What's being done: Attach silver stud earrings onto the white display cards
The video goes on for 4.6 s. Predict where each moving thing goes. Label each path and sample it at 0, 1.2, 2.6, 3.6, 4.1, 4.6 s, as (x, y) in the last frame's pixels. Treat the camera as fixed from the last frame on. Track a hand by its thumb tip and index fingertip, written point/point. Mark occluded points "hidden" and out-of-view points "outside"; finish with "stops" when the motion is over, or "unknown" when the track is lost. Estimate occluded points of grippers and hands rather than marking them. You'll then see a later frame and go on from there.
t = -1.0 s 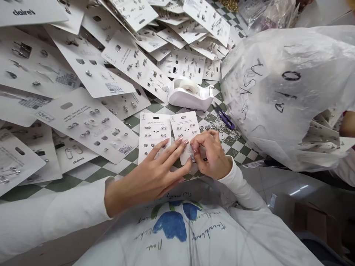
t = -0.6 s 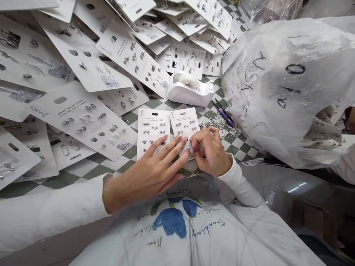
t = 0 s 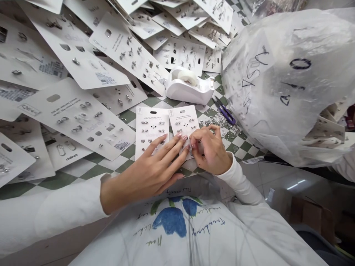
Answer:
left hand: (184, 172)/(191, 148) (182, 172)/(190, 160) (184, 171)/(190, 149) (183, 171)/(190, 147) (182, 172)/(188, 156) (188, 172)/(198, 149)
right hand: (196, 142)/(193, 146) (197, 145)/(194, 147) (208, 155)/(208, 146) (201, 166)/(193, 146) (196, 164)/(188, 145) (215, 86)/(209, 79)

